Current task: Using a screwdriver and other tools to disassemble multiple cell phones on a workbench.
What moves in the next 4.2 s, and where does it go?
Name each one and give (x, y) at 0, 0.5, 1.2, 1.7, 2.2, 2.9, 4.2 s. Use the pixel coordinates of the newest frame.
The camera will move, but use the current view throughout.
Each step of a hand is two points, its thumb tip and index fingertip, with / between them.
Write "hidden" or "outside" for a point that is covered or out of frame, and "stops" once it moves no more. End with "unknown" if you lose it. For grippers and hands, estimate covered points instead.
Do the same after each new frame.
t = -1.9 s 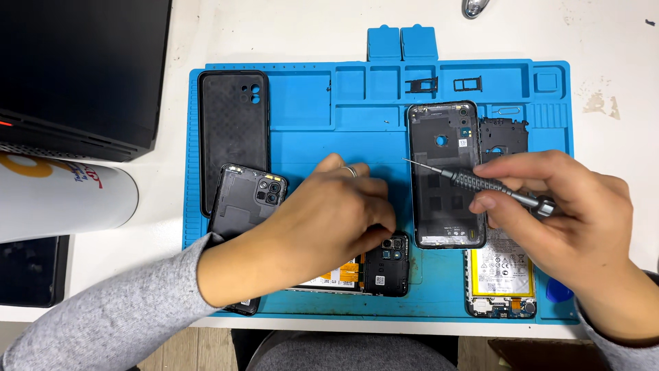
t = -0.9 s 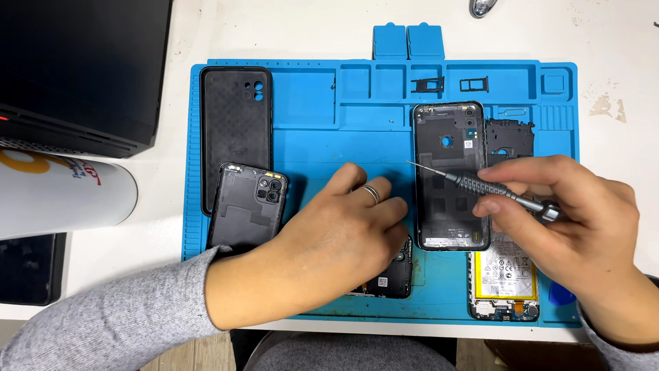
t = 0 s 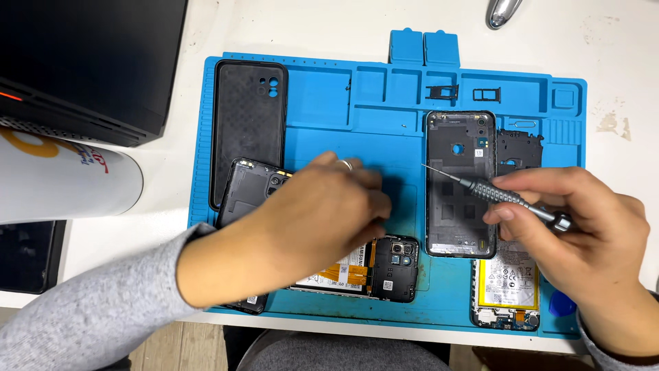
precision screwdriver with knurled grey handle: (505, 197) (506, 194) (504, 193) (506, 180) (521, 182) (544, 175) (539, 170)
left hand: (382, 231)/(367, 229) (330, 157)/(330, 168) (326, 90)/(339, 81) (335, 78)/(343, 87) (385, 99)/(383, 100) (379, 78)/(383, 87) (342, 79)/(363, 84)
right hand: (502, 206)/(509, 182) (504, 205)/(511, 180) (503, 200)/(506, 181) (511, 188)/(513, 172) (522, 187)/(524, 172) (548, 179)/(554, 169) (543, 175)/(548, 164)

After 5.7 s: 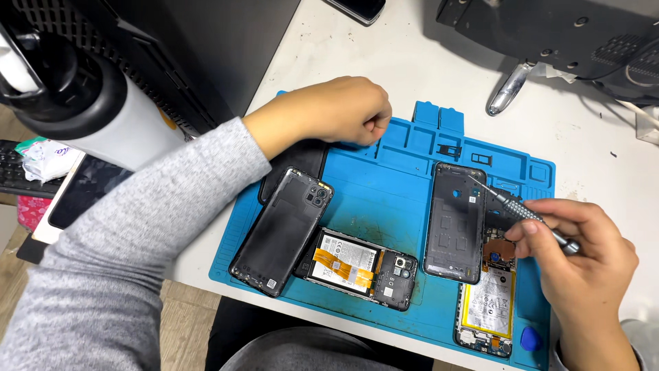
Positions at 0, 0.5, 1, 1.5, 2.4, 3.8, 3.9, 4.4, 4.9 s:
precision screwdriver with knurled grey handle: (526, 212) (512, 212) (505, 221) (473, 237) (476, 245) (468, 269) (469, 269) (467, 267) (464, 266)
tiny black screw: hidden (379, 164) (392, 202) (383, 202) (416, 229) (419, 223) stops
left hand: (360, 131)/(366, 142) (374, 166)/(376, 163) (388, 203)/(394, 202) (381, 203)/(384, 201) (411, 227)/(418, 227) (411, 218)/(423, 218) (411, 221)/(421, 217) stops
right hand: (528, 216)/(536, 208) (514, 215)/(520, 204) (502, 225)/(510, 210) (481, 249)/(473, 228) (472, 253)/(473, 234) (464, 278)/(475, 254) stops

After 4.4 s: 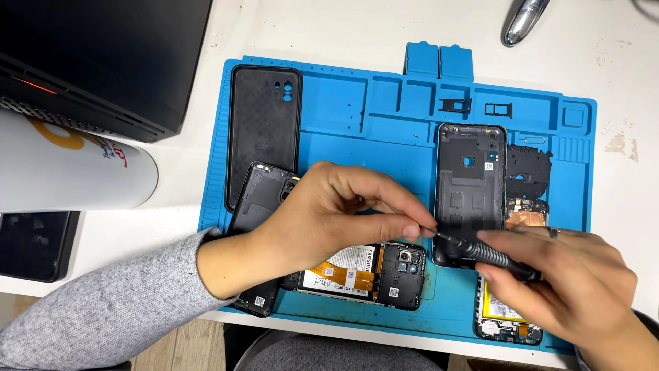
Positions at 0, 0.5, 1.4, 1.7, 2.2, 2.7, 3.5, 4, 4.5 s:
precision screwdriver with knurled grey handle: (488, 255) (484, 255) (475, 257) (482, 253) (511, 240) (506, 235) (504, 227) stops
left hand: (418, 232)/(430, 220) (417, 236)/(433, 225) (420, 245)/(439, 234) (412, 230)/(427, 219) (337, 181)/(352, 184) (311, 178)/(303, 208) (411, 246)/(418, 253) (420, 252)/(425, 257) (417, 254)/(416, 261)
right hand: (484, 267)/(496, 237) (480, 266)/(495, 237) (478, 274)/(475, 241) (484, 274)/(488, 239) (514, 258)/(502, 226) (510, 254)/(502, 220) (505, 247)/(511, 214) (502, 242)/(513, 215) (502, 242)/(511, 215)

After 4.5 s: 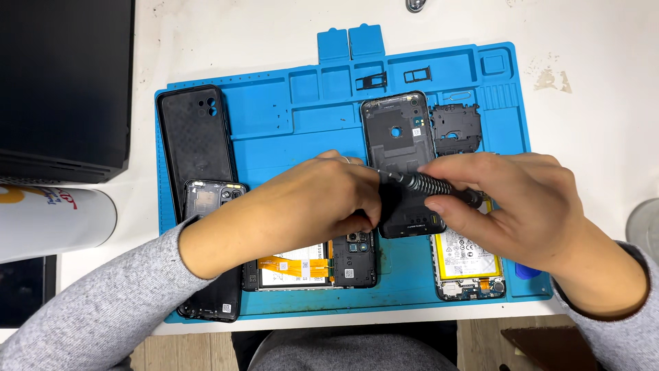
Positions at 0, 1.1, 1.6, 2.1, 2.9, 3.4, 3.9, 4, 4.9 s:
precision screwdriver with knurled grey handle: (430, 184) (432, 182) (491, 177) (437, 152) (395, 176) (418, 178) (418, 181) (420, 182) (415, 180)
opened phone with white battery and orange flex cables: (310, 259) (310, 259) (312, 256) (317, 248) (318, 247) (309, 237) stops
left hand: (365, 229)/(364, 235) (343, 217)/(351, 217) (296, 299)/(307, 213) (302, 283)/(295, 221) (299, 279)/(292, 224) (265, 271)/(280, 202) (270, 258)/(285, 251) (274, 261)/(287, 247) (273, 266)/(288, 251)
right hand: (431, 198)/(433, 170) (436, 199)/(439, 168) (513, 160)/(513, 151) (429, 163)/(456, 134) (375, 191)/(377, 173) (409, 185)/(403, 178) (403, 188)/(407, 185) (402, 189)/(404, 182) (398, 188)/(398, 180)

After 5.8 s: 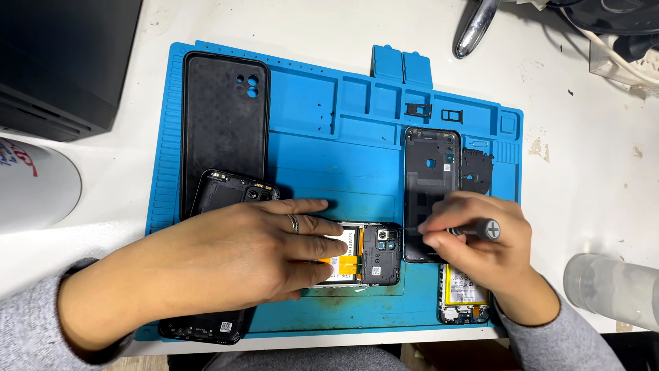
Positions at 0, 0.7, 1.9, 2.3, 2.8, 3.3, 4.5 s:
precision screwdriver with knurled grey handle: (456, 230) (453, 238) (454, 236) (455, 228) (449, 243) (443, 244) (453, 232)
right hand: (427, 237)/(428, 230) (430, 249)/(423, 236) (439, 247)/(429, 234) (440, 234)/(447, 213) (433, 251)/(459, 239) (428, 256)/(456, 238) (434, 243)/(466, 233)

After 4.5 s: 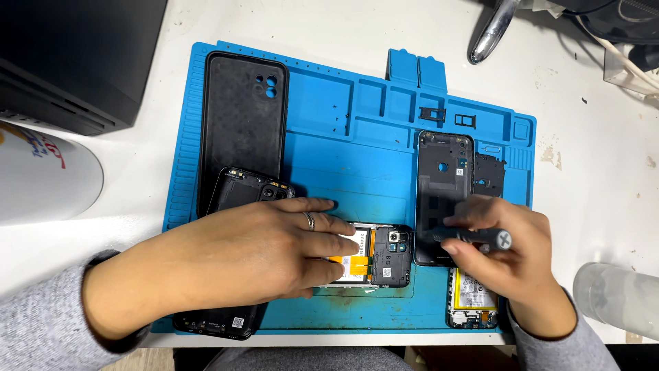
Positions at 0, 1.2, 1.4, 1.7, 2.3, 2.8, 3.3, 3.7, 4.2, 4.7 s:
left hand: (317, 285)/(331, 272) (316, 281)/(334, 269) (308, 287)/(333, 272) (310, 285)/(333, 270) (318, 276)/(332, 267) (309, 288)/(335, 272) (311, 287)/(336, 271) (304, 293)/(334, 272) stops
right hand: (446, 245)/(478, 236) (451, 247)/(467, 231) (450, 241)/(454, 224) (463, 244)/(448, 229) (458, 247)/(461, 228) (470, 242)/(447, 231) (468, 250)/(444, 234) (453, 232)/(467, 209) (453, 239)/(461, 221) (449, 244)/(457, 224)

